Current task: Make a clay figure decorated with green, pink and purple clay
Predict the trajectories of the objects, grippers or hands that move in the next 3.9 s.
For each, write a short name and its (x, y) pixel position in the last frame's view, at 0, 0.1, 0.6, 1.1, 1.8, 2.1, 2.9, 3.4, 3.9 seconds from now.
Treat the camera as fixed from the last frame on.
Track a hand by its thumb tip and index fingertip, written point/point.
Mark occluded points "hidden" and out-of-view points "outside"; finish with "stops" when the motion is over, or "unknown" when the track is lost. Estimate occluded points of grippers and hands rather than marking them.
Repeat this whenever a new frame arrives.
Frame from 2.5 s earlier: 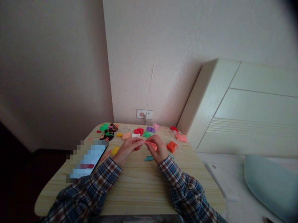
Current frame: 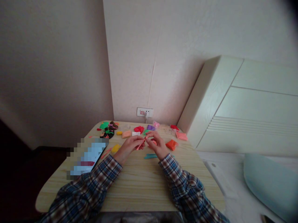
thin strip of pink clay: (142, 143) (143, 139) (141, 138) (142, 138) (142, 138) (143, 137) (144, 137) stops
left hand: (145, 141)/(146, 142) (144, 140)/(144, 140) (144, 138)/(143, 138) (144, 139)/(144, 139) (143, 138)/(143, 138) (143, 138)/(143, 136) (144, 139)/(144, 138) (145, 140)/(144, 140) (146, 141)/(145, 140)

